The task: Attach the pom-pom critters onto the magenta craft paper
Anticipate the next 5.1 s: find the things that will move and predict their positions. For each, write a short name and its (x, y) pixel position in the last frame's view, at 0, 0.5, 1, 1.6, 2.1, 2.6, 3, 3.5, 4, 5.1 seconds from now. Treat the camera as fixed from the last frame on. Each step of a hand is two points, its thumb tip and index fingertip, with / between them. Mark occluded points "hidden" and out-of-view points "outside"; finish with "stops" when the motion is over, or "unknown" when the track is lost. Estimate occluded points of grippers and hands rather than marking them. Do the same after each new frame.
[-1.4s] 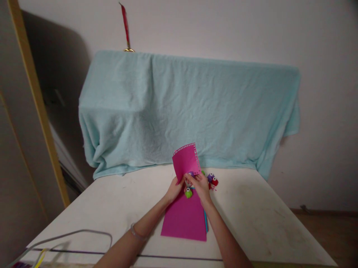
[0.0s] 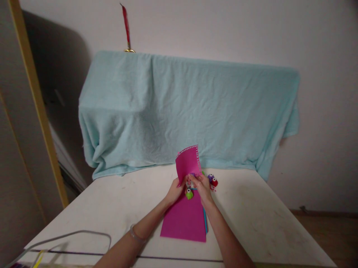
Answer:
magenta paper with punched edges: (188, 162) (184, 162) (180, 160) (181, 161) (182, 161) (182, 161) (182, 161) (180, 161) (180, 160) (185, 159)
right hand: (189, 174)/(191, 179) (188, 174)/(189, 179) (191, 172)/(189, 175) (199, 169)/(191, 178) (200, 170)/(191, 177) (198, 170)/(191, 178) (197, 170)/(191, 179) (191, 173)/(190, 176) (195, 175)/(191, 178) (192, 172)/(192, 176)

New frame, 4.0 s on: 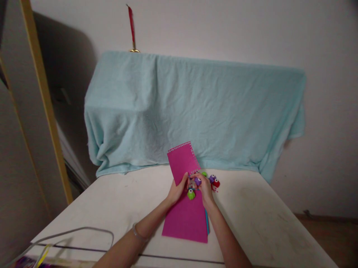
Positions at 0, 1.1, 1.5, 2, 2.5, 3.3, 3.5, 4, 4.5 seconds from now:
magenta paper with punched edges: (183, 160) (187, 159) (187, 166) (189, 165) (190, 166) (191, 167) (192, 167) stops
left hand: (188, 173)/(189, 186) (185, 172)/(186, 181) (192, 179)/(190, 178) (190, 177)/(191, 173) unknown
right hand: (198, 175)/(194, 178) (195, 172)/(195, 176) (201, 171)/(201, 172) (200, 171)/(199, 173) (195, 173)/(196, 177) (198, 173)/(198, 174) (199, 172)/(198, 174) (201, 171)/(201, 178) (199, 172)/(199, 179)

